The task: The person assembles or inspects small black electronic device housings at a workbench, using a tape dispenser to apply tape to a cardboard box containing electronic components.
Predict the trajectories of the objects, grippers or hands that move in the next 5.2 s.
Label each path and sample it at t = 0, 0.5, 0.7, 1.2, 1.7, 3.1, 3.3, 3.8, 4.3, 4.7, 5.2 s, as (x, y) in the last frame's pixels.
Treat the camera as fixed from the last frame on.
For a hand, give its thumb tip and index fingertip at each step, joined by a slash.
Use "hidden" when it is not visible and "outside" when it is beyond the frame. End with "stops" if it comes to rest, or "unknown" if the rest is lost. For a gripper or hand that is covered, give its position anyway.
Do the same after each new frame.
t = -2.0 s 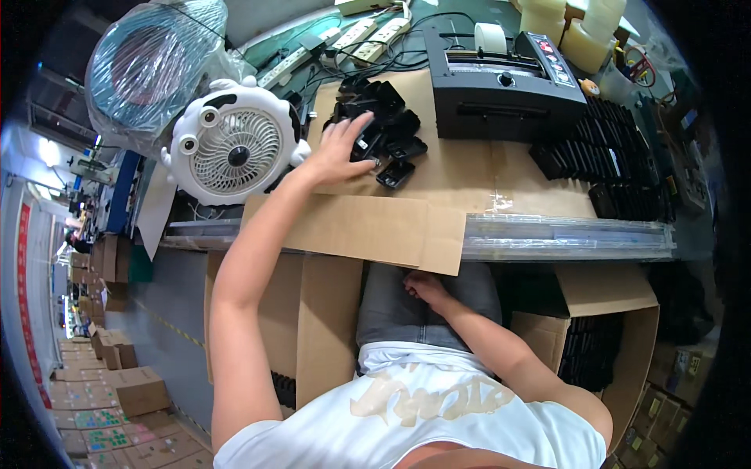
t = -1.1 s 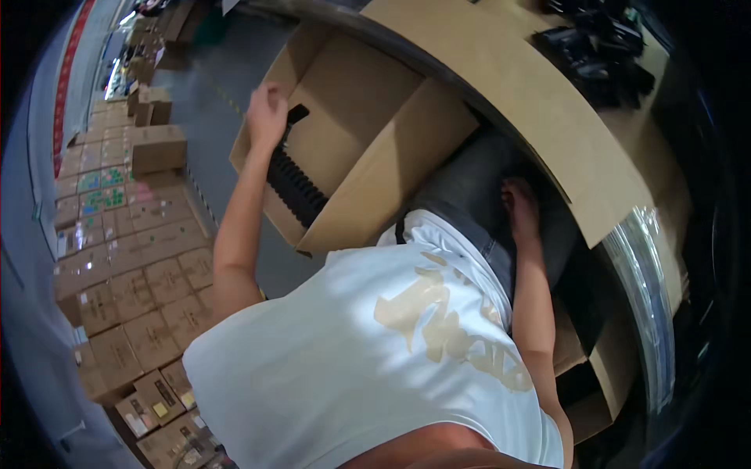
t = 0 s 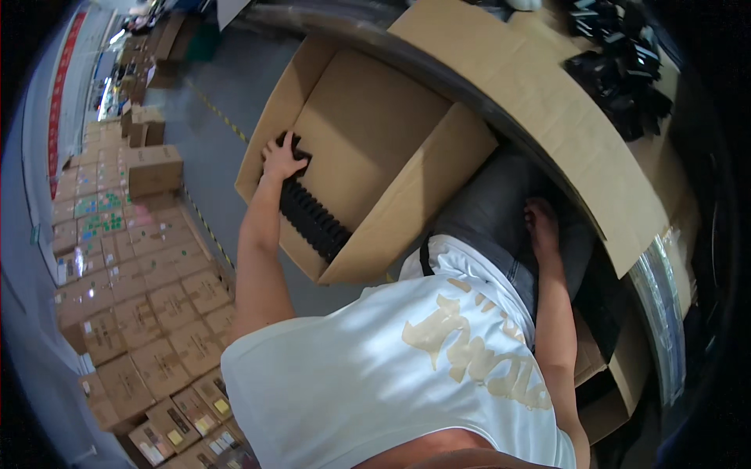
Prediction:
small bunch of black housings: (293, 154) (296, 165) (300, 171) (363, 100) (617, 35) hidden hidden hidden hidden hidden hidden
long stack of black housings: (329, 238) (329, 238) (329, 238) (329, 238) hidden (302, 225) (313, 218) (296, 216) hidden hidden hidden
left hand: (302, 162)/(288, 133) (304, 161)/(298, 141) (306, 166)/(296, 144) (367, 130)/(346, 41) (605, 39)/(634, 32) (316, 237)/(307, 216) (325, 235)/(311, 207) (315, 215)/(296, 196) (329, 226)/(311, 197) (338, 230)/(318, 199) (340, 230)/(320, 200)
right hand: (531, 206)/(527, 201) (516, 200)/(512, 201) (512, 195)/(507, 196) (507, 196)/(502, 197) (514, 185)/(509, 187) (505, 189)/(499, 194) (519, 202)/(513, 204) (506, 183)/(503, 177) (507, 191)/(503, 189) stops

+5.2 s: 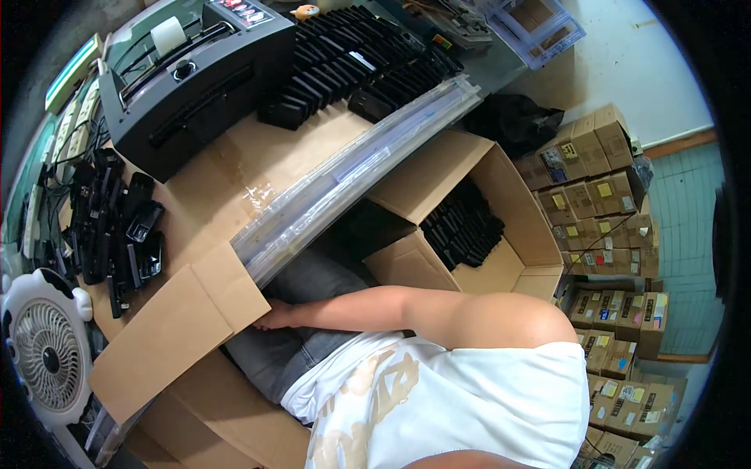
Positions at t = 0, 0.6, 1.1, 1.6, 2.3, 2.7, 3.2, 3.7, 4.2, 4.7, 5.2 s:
long stack of black housings: hidden hidden outside outside (94, 190) (90, 207) hidden hidden hidden hidden hidden
left hand: (287, 464)/outside (267, 461)/(245, 463) outside outside (116, 193)/(90, 174) (106, 234)/(86, 204) outside outside outside outside outside
right hand: (252, 324)/(254, 328) (252, 321)/(250, 324) (253, 320)/(258, 325) (256, 319)/(258, 323) (254, 315)/(256, 319) (253, 317)/(254, 321) (260, 312)/(256, 315) (263, 306)/(260, 309) (264, 306)/(260, 308) (263, 310)/(259, 312) (257, 320)/(259, 323)

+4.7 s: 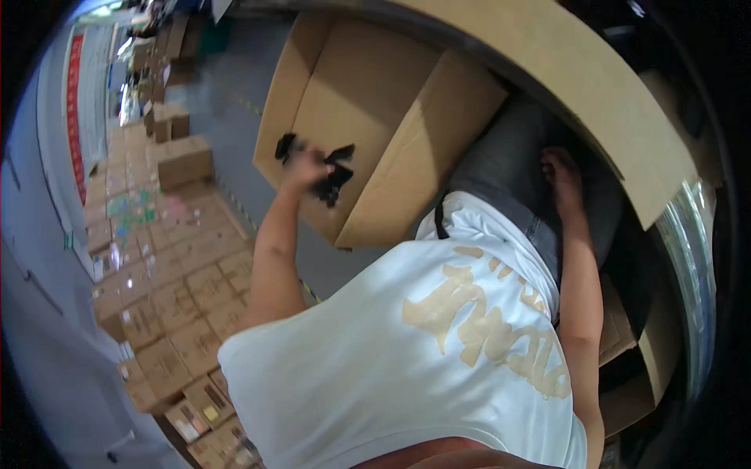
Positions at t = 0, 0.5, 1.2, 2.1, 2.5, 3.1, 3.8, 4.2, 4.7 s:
stack of black housings: (320, 177) (360, 81) hidden hidden hidden hidden hidden hidden hidden
black plug housing: (341, 154) (341, 154) (341, 154) (341, 154) (340, 180) (305, 142) (303, 146) (625, 13) hidden
small cluster of black housings: (285, 147) (285, 147) (285, 147) (285, 147) (285, 147) (291, 139) (292, 131) outside hidden
left hand: (329, 170)/(313, 149) (288, 107)/(269, 56) unknown
right hand: (547, 156)/(542, 151) (536, 150)/(531, 152) (541, 147)/(536, 148) (546, 156)/(540, 151) (552, 157)/(546, 152) (550, 157)/(545, 151) (535, 148)/(530, 152) (533, 147)/(529, 149) (531, 138)/(527, 139)

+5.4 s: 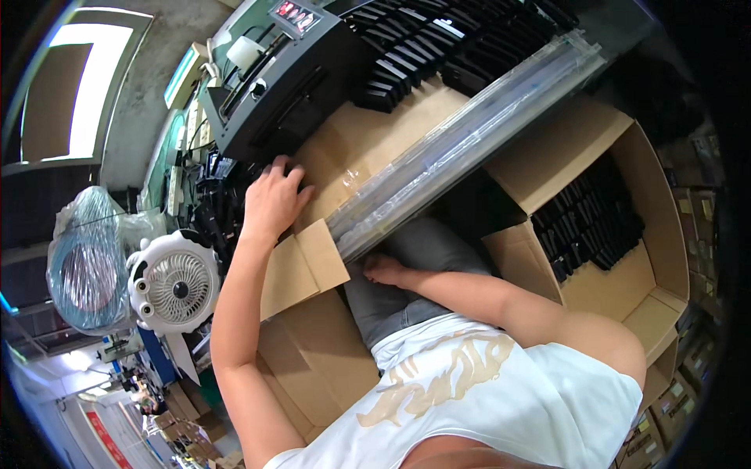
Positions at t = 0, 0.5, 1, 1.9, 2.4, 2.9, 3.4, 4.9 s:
black plug housing: (289, 170) (292, 188) (365, 121) (310, 157) (321, 153) (323, 157) (323, 163) (326, 158)
piece of clear tape: hidden hidden hidden hidden hidden (306, 102) (333, 168) hidden
left hand: (301, 188)/(299, 169) (295, 209)/(294, 173) (371, 151)/(367, 127) (320, 163)/(308, 133) (325, 156)/(320, 130) (323, 161)/(323, 132) (320, 192)/(326, 128) (339, 185)/(326, 127)
right hand: (367, 273)/(367, 275) (374, 269)/(374, 273) (418, 304)/(413, 302) (333, 24)/(331, 12) (336, 69)/(346, 73) (320, 89)/(323, 96) (331, 158)/(339, 157) (332, 168)/(318, 127)

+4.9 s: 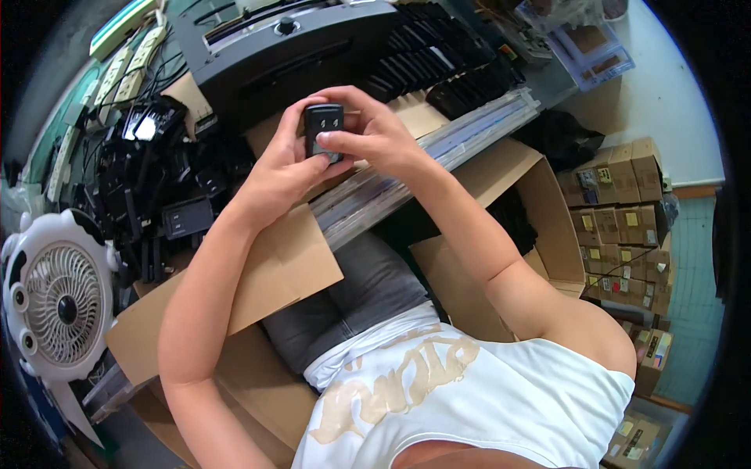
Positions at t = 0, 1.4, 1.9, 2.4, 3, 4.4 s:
black plug housing: (324, 131) (431, 105) (434, 99) (437, 97) hidden hidden
black plug housing: hidden hidden hidden hidden (214, 136) (360, 133)
left hand: (332, 165)/(331, 98) (335, 165)/(351, 147) (336, 170)/(350, 155) (333, 168)/(345, 157) (231, 171)/(236, 152) (341, 136)/(340, 127)
right hand: (324, 146)/(315, 97) (438, 98)/(450, 99) (442, 98)/(447, 84) (444, 95)/(444, 80) (437, 93)/(440, 81) (373, 12)/(375, 6)

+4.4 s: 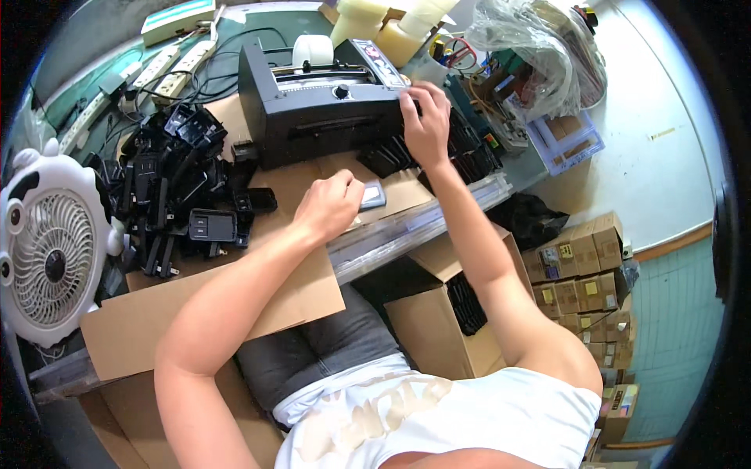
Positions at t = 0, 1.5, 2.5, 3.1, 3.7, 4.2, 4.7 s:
black plug housing: (368, 196) (358, 198) (417, 171) (429, 182) hidden hidden hidden
black plug housing: (256, 200) (256, 200) hidden (260, 198) (344, 200) (335, 191) (338, 188)
piece of clear tape: hidden hidden hidden hidden hidden (346, 127) (353, 171)
left hand: (353, 194)/(352, 187) (357, 192)/(370, 197) (330, 189)/(320, 181) (245, 202)/(246, 185) (337, 194)/(344, 197) (329, 169)/(340, 184) (330, 161)/(349, 183)
right hand: (402, 98)/(403, 92) (367, 187)/(372, 187) (416, 184)/(418, 173) (435, 182)/(442, 179) (384, 93)/(395, 81) (362, 126)/(358, 135) (361, 176)/(362, 180)

